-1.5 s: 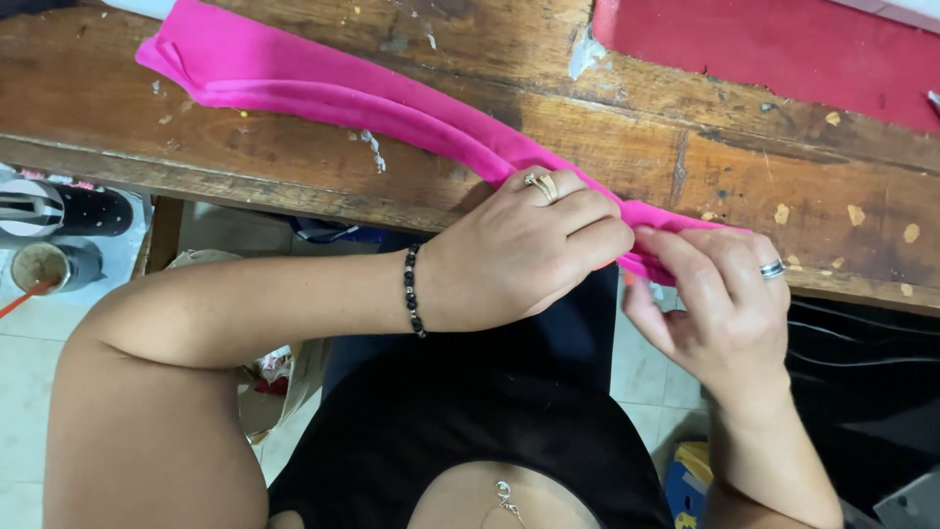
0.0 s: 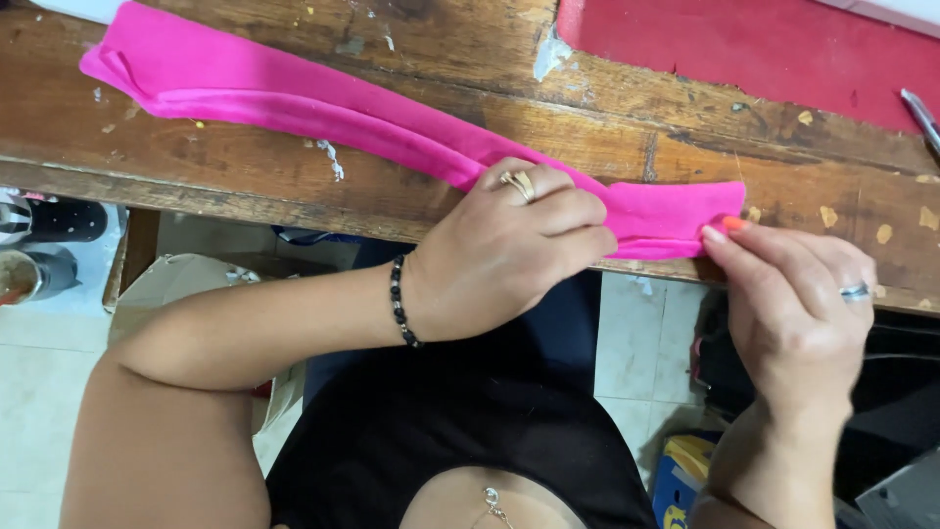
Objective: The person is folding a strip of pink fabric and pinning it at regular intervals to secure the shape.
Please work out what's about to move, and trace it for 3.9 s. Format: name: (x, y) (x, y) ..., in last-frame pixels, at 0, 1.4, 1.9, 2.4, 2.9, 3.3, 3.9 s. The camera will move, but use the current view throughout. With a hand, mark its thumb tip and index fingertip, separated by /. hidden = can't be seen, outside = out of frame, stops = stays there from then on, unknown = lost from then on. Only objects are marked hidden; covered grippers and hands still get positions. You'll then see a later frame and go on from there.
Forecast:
pink fabric strip with folded edge: (433, 141) (421, 139) (421, 141) (412, 141) (415, 139) (409, 143) (417, 150)
left hand: (592, 231)/(599, 246) (583, 247)/(603, 219) (555, 242)/(550, 262) (595, 255)/(587, 250) (588, 254)/(574, 245) (572, 249)/(566, 257) (572, 299)/(587, 278)
right hand: (729, 237)/(706, 238) (609, 264)/(614, 254) (591, 274)/(606, 265) (603, 289)/(620, 261) (601, 273)/(613, 258) stops

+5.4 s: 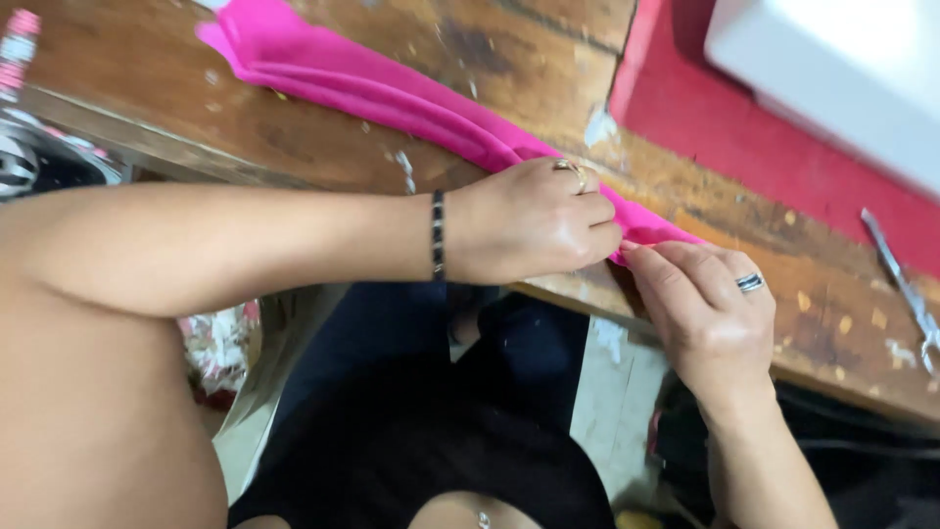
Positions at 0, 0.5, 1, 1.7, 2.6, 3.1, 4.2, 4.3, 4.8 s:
pink fabric strip with folded edge: (470, 129) (496, 127) (486, 130) (485, 124) (498, 119) (508, 107) (490, 120) (492, 125) (495, 132)
small sewing pin: hidden hidden hidden hidden (684, 187) (635, 233) (611, 256) (609, 254) (615, 248)
left hand: (601, 222)/(590, 235) (593, 233)/(582, 246) (582, 239)/(574, 251) (570, 221)/(563, 237) (603, 233)/(584, 238) (592, 213)/(564, 232) (593, 215)/(592, 223) (594, 225)/(573, 237) (590, 223)/(579, 234)
right hand: (636, 251)/(635, 246) (648, 25)/(645, 18) outside outside (700, 201)/(689, 207) (648, 246)/(646, 251) (617, 271)/(634, 282) (616, 266)/(631, 280) (602, 326)/(657, 270)

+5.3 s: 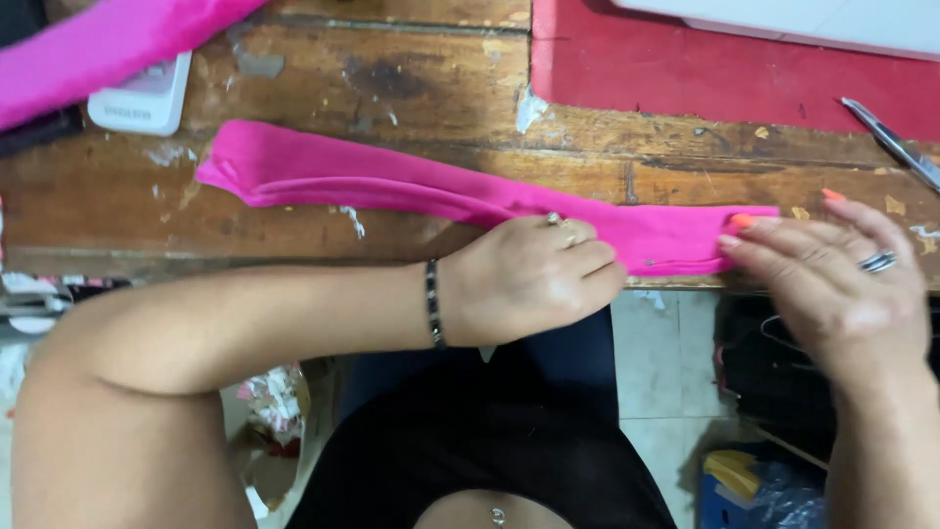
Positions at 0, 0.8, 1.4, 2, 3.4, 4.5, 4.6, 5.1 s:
pink fabric strip with folded edge: (492, 197) (519, 199) (464, 171) (500, 169) (476, 152) (490, 188) (493, 188) (464, 194)
left hand: (600, 261)/(596, 278) (584, 250)/(579, 245) (588, 203)/(575, 211) (605, 215)/(589, 226) (553, 202)/(566, 204) (446, 198)/(434, 228) (450, 225)/(467, 208) (512, 275)/(521, 242)
right hand: (751, 248)/(727, 238) (632, 234)/(639, 236) (647, 231)/(645, 222) (636, 235)/(638, 228) (582, 213)/(608, 221) (576, 262)/(539, 236) (612, 257)/(526, 234) (577, 260)/(550, 249)

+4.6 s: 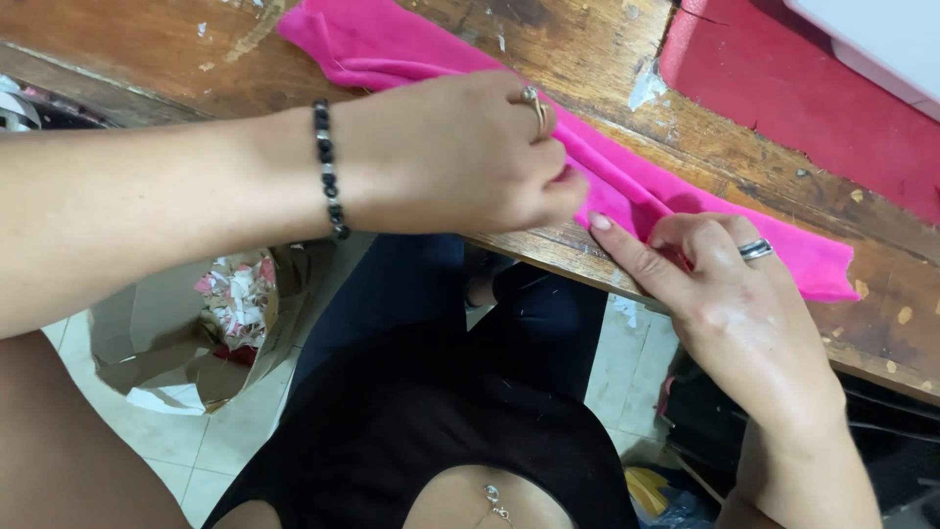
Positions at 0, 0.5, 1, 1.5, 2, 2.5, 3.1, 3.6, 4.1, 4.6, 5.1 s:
pink fabric strip with folded edge: (590, 159) (562, 154) (574, 144) (557, 122) (627, 179) (591, 146) (570, 131) (660, 200) (606, 160) (593, 194) (619, 167)
left hand: (534, 184)/(560, 171) (590, 260)/(614, 228) (644, 213)/(652, 208) (647, 208)/(622, 216) (588, 185)/(580, 207) (607, 222)/(586, 248) (618, 230)/(594, 246) (607, 210)/(595, 219) (566, 171)/(532, 205) (565, 163)/(581, 152) (586, 175)/(565, 187)
right hand: (676, 271)/(606, 220) (653, 264)/(631, 244) (659, 235)/(674, 224) (641, 283)/(661, 260) (651, 280)/(641, 257) (658, 302)/(671, 270) (644, 270)/(647, 249) (612, 258)/(636, 234) (604, 261)/(613, 241) (563, 224)/(619, 193) (589, 208)/(610, 204)

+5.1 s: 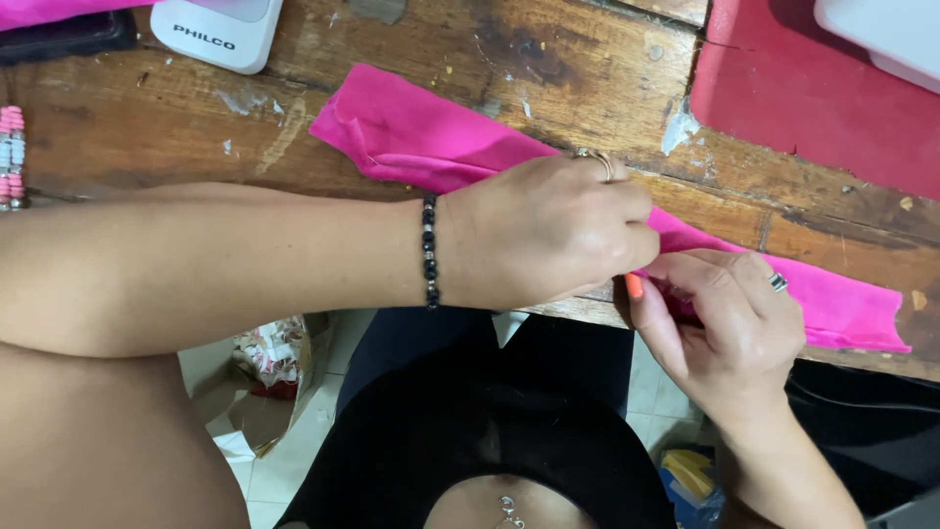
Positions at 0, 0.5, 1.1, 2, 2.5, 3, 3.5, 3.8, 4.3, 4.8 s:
pink fabric strip with folded edge: (664, 232) (665, 230) (618, 214) (619, 207) (613, 203) (621, 214) (653, 226) (643, 220) (628, 214) (643, 239)
left hand: (632, 247)/(610, 259) (629, 260)/(613, 250) (603, 265)/(584, 276) (602, 278)/(557, 277) (608, 263)/(566, 284) (592, 246)/(554, 273) (588, 228)/(590, 238) (619, 248)/(591, 249) (628, 312)/(588, 280) (572, 268)/(563, 281)
right hand: (635, 271)/(656, 264) (653, 264)/(661, 261) (624, 283)/(634, 263) (632, 290)/(644, 280) (630, 285)/(650, 270) (621, 287)/(633, 280) (623, 267)/(639, 261) (624, 274)/(641, 274) (634, 308)/(634, 289) outside

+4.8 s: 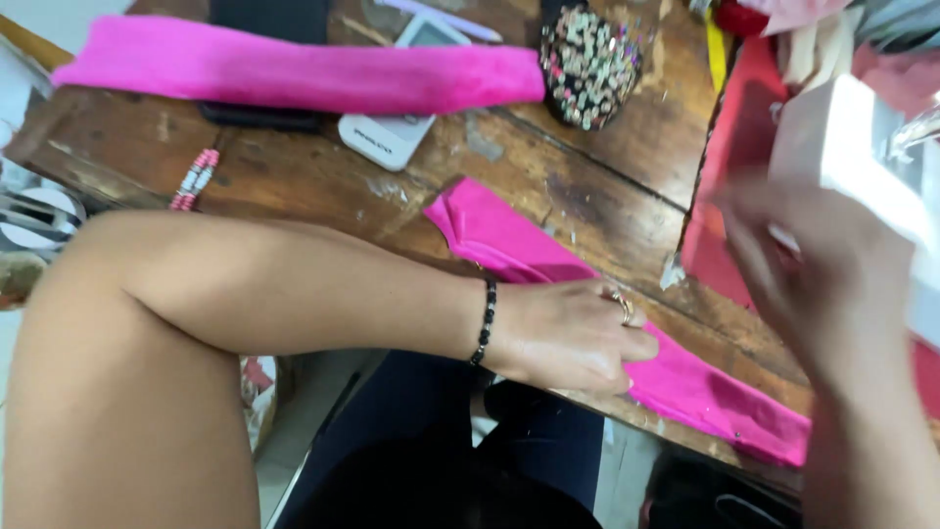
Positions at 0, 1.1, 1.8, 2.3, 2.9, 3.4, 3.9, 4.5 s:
pink fabric strip with folded edge: (654, 353) (596, 284) (646, 338) (654, 346) (658, 348) (654, 341) (650, 344) (684, 359)
sequined pincushion: (590, 66) (577, 59) hidden hidden hidden (610, 126) stops
small sewing pin: hidden hidden (698, 324) (653, 376) (645, 380) (646, 380) (641, 370) (693, 393)
left hand: (594, 366)/(586, 376) (595, 366)/(588, 378) (620, 381)/(628, 378) (632, 359)/(617, 367) (670, 366)/(634, 370) (635, 344)/(612, 360) (646, 372)/(624, 380) (655, 377)/(650, 385)
right hand: (739, 212)/(731, 205) (640, 51)/(637, 43) (703, 338)/(694, 340) (667, 387)/(663, 389) (644, 391)/(644, 385) (646, 383)/(671, 398) (643, 379)/(661, 379) (785, 435)/(762, 410)

